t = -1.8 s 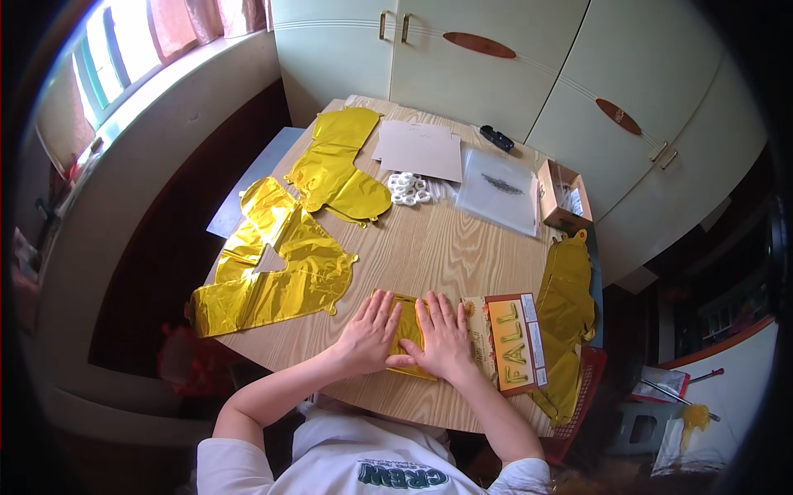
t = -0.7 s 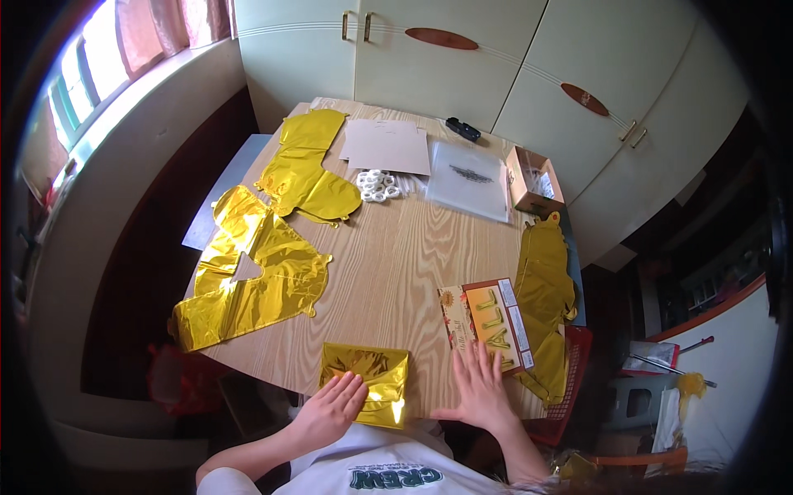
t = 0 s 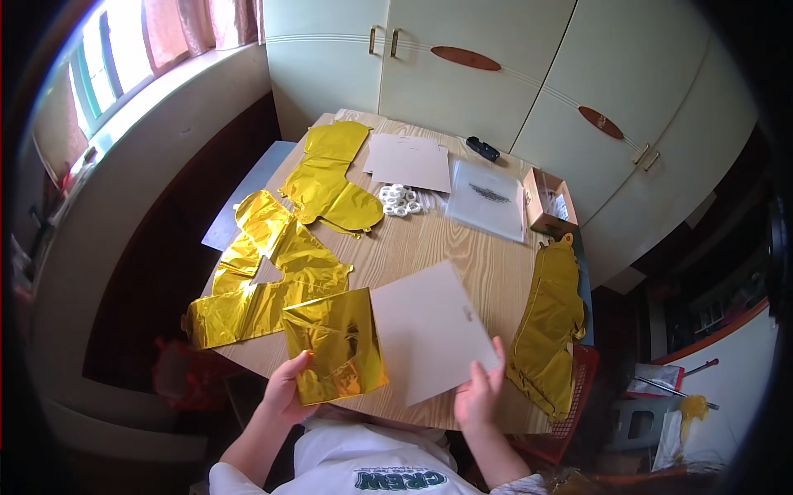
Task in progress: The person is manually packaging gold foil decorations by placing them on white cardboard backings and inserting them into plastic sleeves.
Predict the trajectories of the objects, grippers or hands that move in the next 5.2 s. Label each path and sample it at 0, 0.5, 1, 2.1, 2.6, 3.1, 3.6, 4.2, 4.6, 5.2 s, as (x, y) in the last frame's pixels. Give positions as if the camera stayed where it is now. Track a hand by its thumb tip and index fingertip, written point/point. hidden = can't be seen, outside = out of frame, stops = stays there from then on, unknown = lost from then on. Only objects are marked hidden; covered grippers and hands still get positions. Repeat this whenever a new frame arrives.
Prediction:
folded gold foil balloon: (336, 345) (382, 355) (392, 348) (393, 348) (395, 348) (351, 387) (354, 394) (353, 372) (369, 367) (377, 368)
cardboard backing printed FALL: (429, 332) (398, 343) (401, 343) (401, 343) (401, 343) (358, 381) (364, 388) (366, 366) (380, 362) (386, 365)
clear plastic sleeve with warning text: (486, 199) (486, 199) (486, 199) (486, 199) (486, 199) (486, 199) (486, 199) (487, 200) (472, 264) (452, 297)
left hand: (303, 351)/(330, 347) (360, 357)/(377, 359) (373, 350)/(387, 353) (379, 390)/(378, 320) (368, 374)/(360, 312) (319, 422)/(318, 415) (326, 416)/(335, 416) (326, 398)/(334, 396) (342, 396)/(352, 393) (354, 390)/(363, 388)
right hand: (477, 364)/(498, 339) (439, 382)/(441, 347) (405, 356)/(415, 312) (406, 379)/(413, 314) (411, 383)/(413, 314) (384, 413)/(365, 347) (442, 250)/(447, 225) (485, 216)/(485, 213) (459, 279)/(463, 280) (430, 323)/(433, 319)

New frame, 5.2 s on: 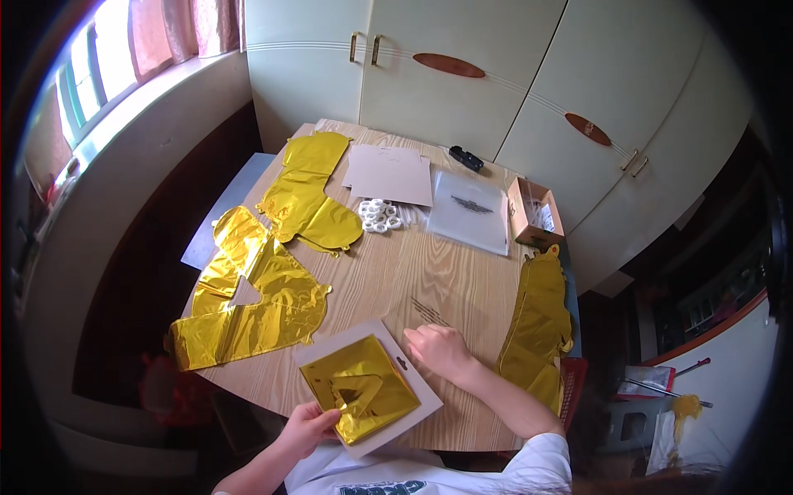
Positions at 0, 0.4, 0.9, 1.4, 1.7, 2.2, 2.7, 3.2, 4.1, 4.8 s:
folded gold foil balloon: (359, 389) (358, 386) (358, 380) (356, 373) (358, 376) (348, 401) (355, 391) (358, 398) (366, 392) (365, 387)
cardboard backing printed FALL: (368, 386) (365, 382) (363, 377) (361, 370) (364, 371) (353, 397) (359, 386) (360, 392) (366, 388) (364, 383)
clear plastic sleeve with warning text: (434, 317) (433, 327) (427, 332) (413, 323) (401, 336) (368, 371) (362, 374) (363, 383) stops
left hand: (337, 411)/(347, 409) (340, 411)/(348, 408) (345, 406)/(355, 404) (349, 404)/(358, 399) (353, 407)/(361, 403) (335, 442)/(346, 445) (344, 438)/(349, 440) (348, 445)/(353, 440) (353, 439)/(358, 443) (354, 439)/(363, 444)
right hand: (413, 342)/(415, 338) (407, 357)/(401, 341) (394, 357)/(399, 357) (390, 360)/(391, 362) (378, 378)/(380, 378) (361, 410)/(363, 410) (360, 419)/(362, 418) (361, 431)/(364, 429) (365, 439)/(352, 415) (358, 430)/(350, 408)

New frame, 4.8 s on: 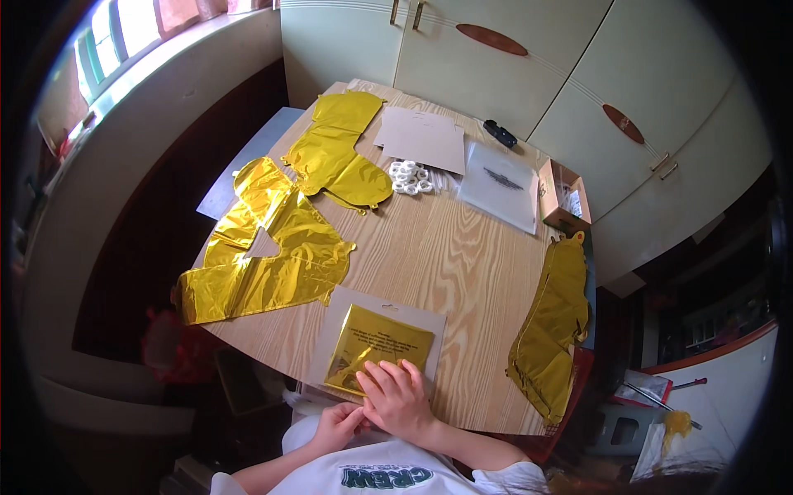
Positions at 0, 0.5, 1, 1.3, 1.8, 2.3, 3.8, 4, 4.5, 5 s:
folded gold foil balloon: (379, 354) (377, 351) (384, 335) (393, 322) (428, 293) (442, 283) (419, 300) (416, 307) (406, 310) (405, 310)
cardboard backing printed FALL: (379, 349) (377, 345) (382, 330) (391, 317) (428, 297) (441, 292) (419, 299) (414, 301) (399, 302) (400, 303)
clear plastic sleeve with warning text: (379, 348) (377, 346) (382, 333) (391, 320) (429, 297) (442, 293) (419, 301) (414, 304) (399, 306) (400, 306)
left hand: (361, 408)/(369, 414) (355, 402)/(366, 411) (343, 396)/(340, 388) (348, 351)/(356, 334) (388, 297)/(393, 281) (404, 191)/(400, 192) (417, 379)/(404, 330) (391, 394)/(388, 364) (408, 347)/(420, 291) (408, 351)/(419, 292)
right hand: (367, 398)/(363, 375) (378, 399)/(378, 371) (396, 384)/(390, 369) (409, 365)/(406, 353) (459, 321)/(456, 320) (482, 299)/(471, 297) (432, 350)/(429, 345) (426, 359)/(422, 352) (440, 335)/(435, 322) (455, 184)/(457, 184)

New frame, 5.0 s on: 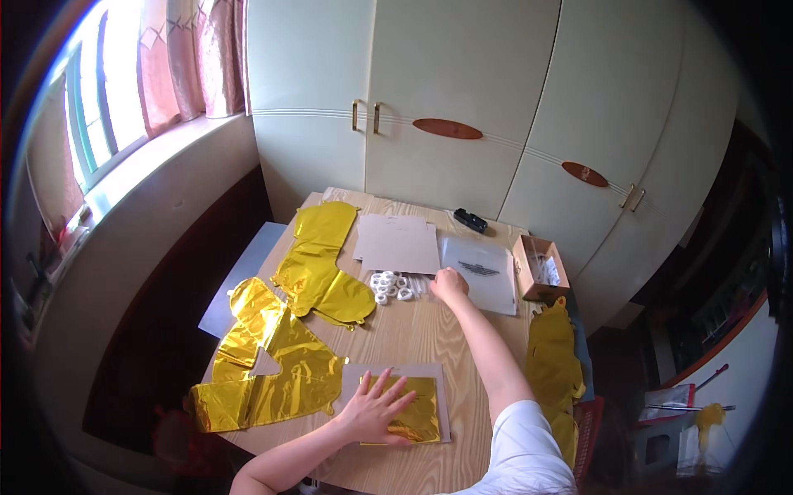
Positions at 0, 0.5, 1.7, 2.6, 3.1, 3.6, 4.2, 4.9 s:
thin white straw: (430, 280) (425, 283) (454, 447) (452, 422) (451, 419) (449, 414) (442, 415) (433, 417)
right hand: (433, 281)/(435, 280) (431, 291)/(438, 290) (445, 472)/(442, 469) (443, 449)/(444, 444) (449, 446)/(446, 433) (443, 443)/(442, 430) (434, 445)/(440, 413) (431, 444)/(427, 423)

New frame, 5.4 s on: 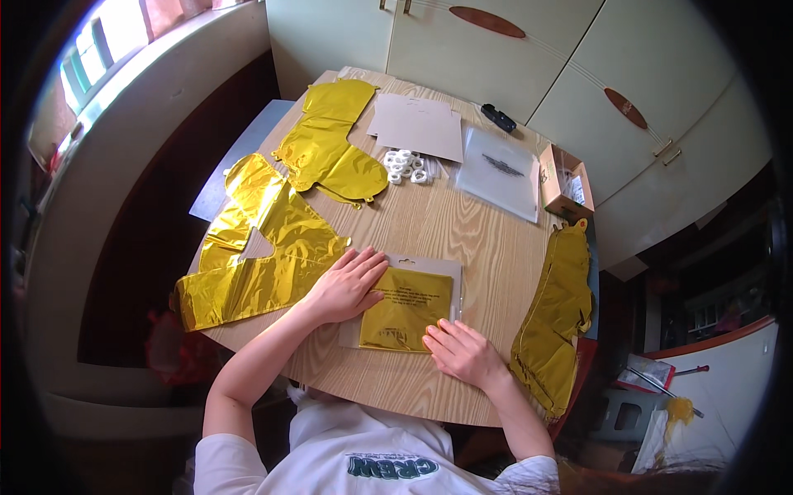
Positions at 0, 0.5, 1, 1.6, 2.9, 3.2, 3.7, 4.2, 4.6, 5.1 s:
folded gold foil balloon: (406, 311) (406, 311) (406, 311) (406, 311) (412, 347) (410, 355) (411, 353) stops
cardboard backing printed FALL: (401, 304) (401, 304) (401, 304) (401, 304) (409, 347) stops
clear plastic sleeve with warning text: (401, 308) (401, 308) (401, 308) (401, 308) (409, 347) stops
thin clear adhesive liner strip: hidden hidden (399, 374) (469, 384) hidden hidden hidden (500, 389) stops
right hand: (436, 353)/(429, 336) (380, 379)/(379, 362) (354, 371)/(360, 366) (541, 383)/(532, 390) (444, 421)/(456, 401) (442, 422)/(451, 409) (448, 401)/(454, 405) (446, 396)/(453, 404) (447, 396)/(455, 404) (447, 394)/(457, 395)

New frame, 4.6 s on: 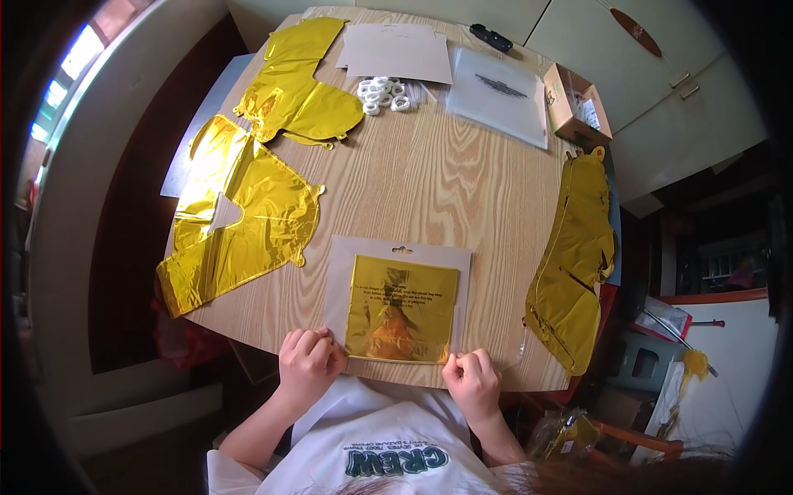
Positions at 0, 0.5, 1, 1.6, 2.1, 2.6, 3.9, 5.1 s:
folded gold foil balloon: (401, 309) (401, 310) (402, 306) (401, 305) (409, 299) (429, 282) (423, 282) (409, 293)
cardboard backing printed FALL: (398, 309) (397, 310) (398, 306) (397, 305) (403, 292) (430, 270) (424, 266) (401, 286)
clear plastic sleeve with warning text: (398, 309) (398, 310) (398, 307) (397, 305) (403, 292) (430, 276) (424, 274) (401, 286)
left hand: (327, 343)/(325, 351) (329, 342)/(325, 347) (374, 381)/(381, 354) (361, 380)/(344, 333) (330, 290)/(319, 253) (341, 279)/(347, 256) (371, 266)/(374, 255) (417, 300)/(406, 250)
right hand: (453, 358)/(462, 368) (454, 355)/(465, 357) (429, 373)/(423, 354) (436, 369)/(427, 344) (480, 337)/(474, 309) (491, 316)/(512, 264) (459, 292)/(462, 267) (422, 298)/(432, 259)

